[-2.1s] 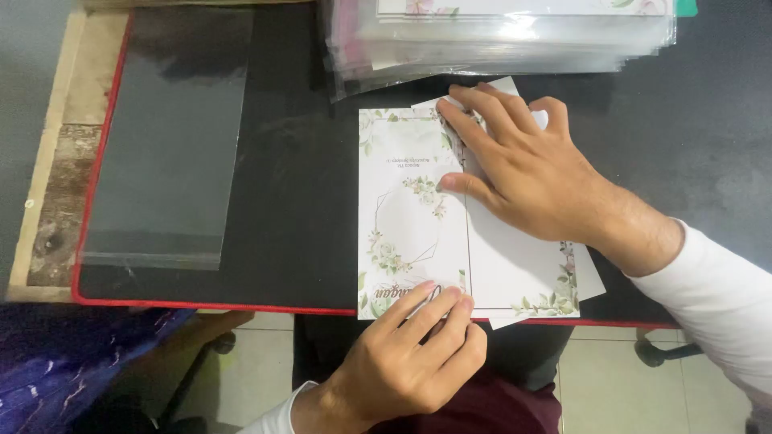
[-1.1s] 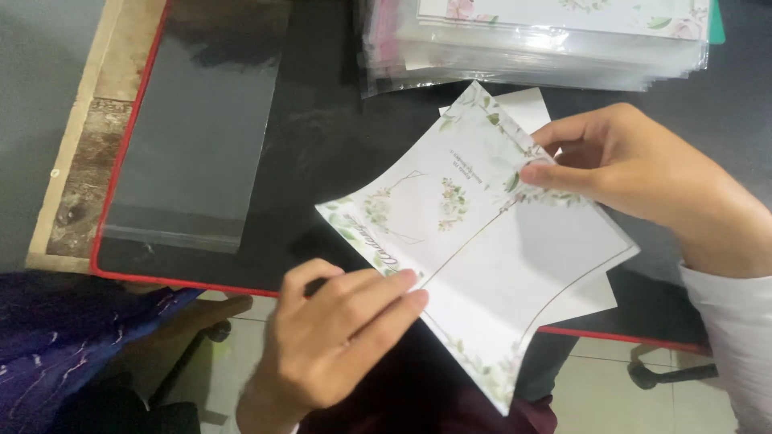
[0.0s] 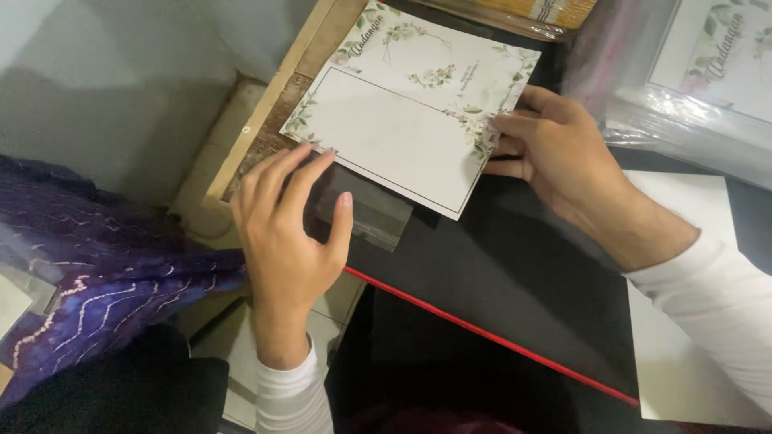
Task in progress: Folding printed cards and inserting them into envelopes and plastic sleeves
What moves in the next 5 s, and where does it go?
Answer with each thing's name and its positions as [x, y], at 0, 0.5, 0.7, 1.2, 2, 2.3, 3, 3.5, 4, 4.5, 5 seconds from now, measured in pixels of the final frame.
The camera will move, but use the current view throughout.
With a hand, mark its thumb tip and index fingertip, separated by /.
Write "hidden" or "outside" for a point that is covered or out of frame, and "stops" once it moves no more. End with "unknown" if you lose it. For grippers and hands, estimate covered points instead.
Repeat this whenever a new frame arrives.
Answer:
floral invitation card: [408, 102] [375, 81] [323, 64] [269, 15] outside [274, 6] [312, 36] [346, 113] [361, 125] [346, 112] [350, 108]
clear plastic sleeve: [368, 211] [368, 211] [368, 211] [368, 211] [368, 211] [368, 211] [200, 37] [230, 17] [244, 43] [249, 39] [249, 39]
left hand: [342, 192]/[334, 157] [295, 182]/[281, 153] [251, 157]/[234, 127] [199, 100]/[182, 72] [207, 89]/[186, 55] [210, 88]/[192, 58] [204, 85]/[191, 54] [172, 70]/[167, 42] [143, 80]/[136, 48] [372, 174]/[367, 98] [399, 200]/[405, 119]
right hand: [494, 119]/[481, 100] [448, 119]/[484, 42] [392, 104]/[421, 55] [335, 57]/outside [335, 39]/outside [330, 29]/[357, 8] [385, 41]/[392, 7] [416, 126]/[426, 90] [430, 137]/[431, 104] [427, 131]/[431, 94] [502, 119]/[515, 124]

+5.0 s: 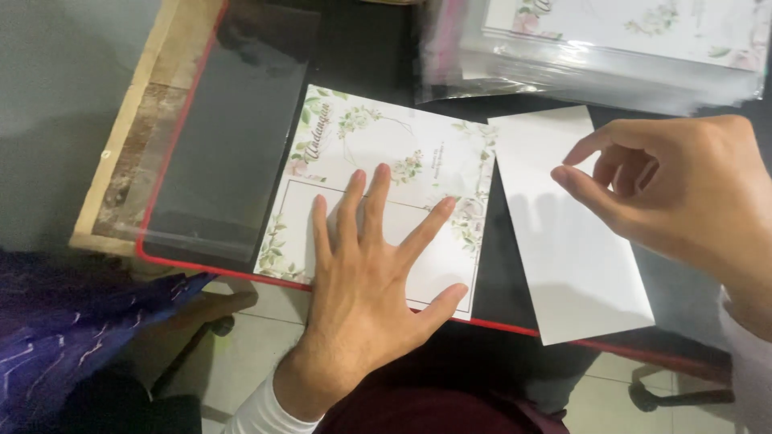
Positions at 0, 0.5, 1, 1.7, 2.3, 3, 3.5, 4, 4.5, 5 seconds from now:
white envelope: [569, 223] [559, 228] [614, 239] [523, 217] [525, 300] [547, 250] [533, 247] [544, 262] [541, 289] [543, 269]
left hand: [460, 285]/[452, 198] [468, 284]/[455, 189] [543, 347]/[525, 216] [456, 268]/[446, 233] [462, 275]/[415, 162] [479, 312]/[473, 224] [455, 282]/[452, 240] [514, 314]/[499, 231] [462, 278]/[443, 224] [511, 294]/[496, 296]
right hand: [557, 177]/[571, 179] [563, 253]/[611, 182] [659, 256]/[663, 224] [637, 252]/[696, 176] [686, 359]/[573, 291] [611, 281]/[628, 199] [643, 265]/[638, 227] [603, 250]/[566, 233] [615, 247]/[575, 211] [599, 279]/[575, 211]

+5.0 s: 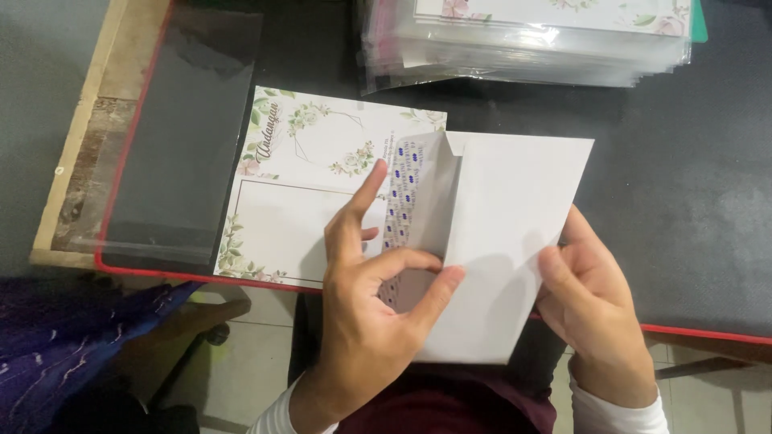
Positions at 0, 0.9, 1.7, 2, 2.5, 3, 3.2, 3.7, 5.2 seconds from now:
white envelope: [495, 247] [444, 198] [374, 214] stops
pale green printed form: hidden [224, 211] [389, 259] [480, 246] [511, 268] [496, 268] [499, 262] [455, 201] [393, 194]
left hand: [459, 273]/[446, 276] [203, 252]/[158, 222] [337, 262]/[327, 226] [428, 300]/[393, 222] [452, 315]/[426, 248] [413, 286]/[406, 266] [407, 276]/[400, 268] [289, 238]/[276, 236] [427, 348]/[426, 315]
right hand: [545, 251]/[525, 188] [486, 235]/[492, 161] [473, 317]/[417, 298] [476, 277]/[468, 272] [513, 273]/[474, 225] [576, 262]/[488, 207] [613, 257]/[489, 220] [568, 268]/[575, 225] [510, 214]/[527, 170]

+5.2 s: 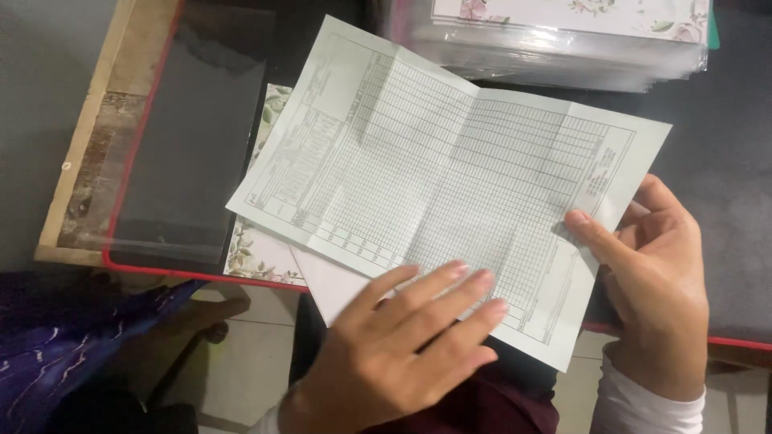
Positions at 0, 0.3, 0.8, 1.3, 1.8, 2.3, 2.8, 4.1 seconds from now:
pale green printed form: [446, 193] [445, 192] [438, 188] [438, 187] [442, 188] [428, 191] [430, 199] [415, 201]
left hand: [503, 344]/[502, 311] [505, 289]/[507, 291] [501, 305]/[507, 294] [502, 319]/[509, 313] [413, 269]/[380, 223] [399, 277]/[371, 246] [400, 277]/[369, 234] [398, 276]/[353, 216]
right hand: [572, 218]/[588, 175] [567, 221]/[614, 172] [510, 253]/[488, 204] [521, 222]/[532, 139] [521, 220]/[532, 141] [372, 241]/[343, 187] [376, 194]/[353, 119] [420, 219]/[390, 147]

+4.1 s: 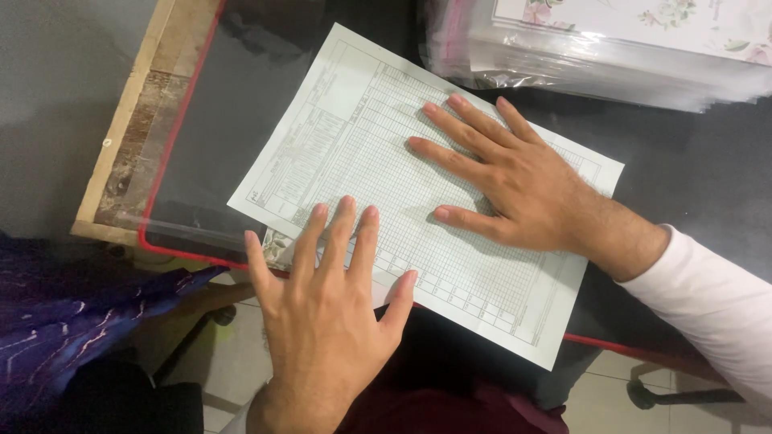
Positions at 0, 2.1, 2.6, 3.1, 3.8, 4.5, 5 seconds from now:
pale green printed form: [434, 199] [711, 340] outside outside outside outside outside
left hand: [413, 275]/[370, 211] outside outside outside outside outside outside

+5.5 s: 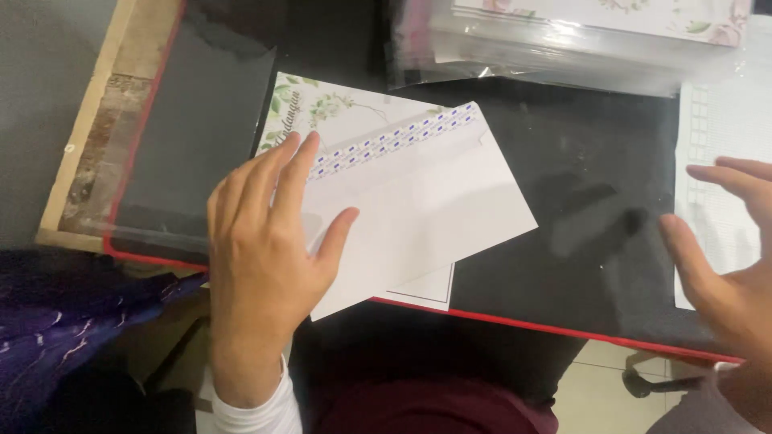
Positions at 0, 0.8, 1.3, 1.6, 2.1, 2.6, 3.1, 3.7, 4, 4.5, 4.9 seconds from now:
white envelope: [404, 211] [398, 226] [412, 228] [431, 227] [446, 208] [540, 132] [502, 123] [327, 164] [266, 109] [243, 70] [192, 82]
left hand: [354, 211]/[317, 139] [352, 232]/[338, 205] [358, 235]/[346, 205] [369, 248]/[366, 213] [341, 210]/[321, 152] [400, 321]/[366, 206] [388, 295]/[350, 185] [224, 195]/[208, 139] [158, 132]/[128, 69] [151, 78]/[114, 19] [81, 96]/[28, 38]
right hand: [658, 215]/[680, 168] [471, 235]/[463, 216] [484, 221]/[473, 191] [517, 196]/[558, 106] [565, 180]/[582, 120] [653, 158]/[710, 96] [614, 169]/[654, 108] [455, 252]/[476, 163] [423, 240]/[405, 185] [364, 186]/[343, 105] [306, 168]/[280, 71]

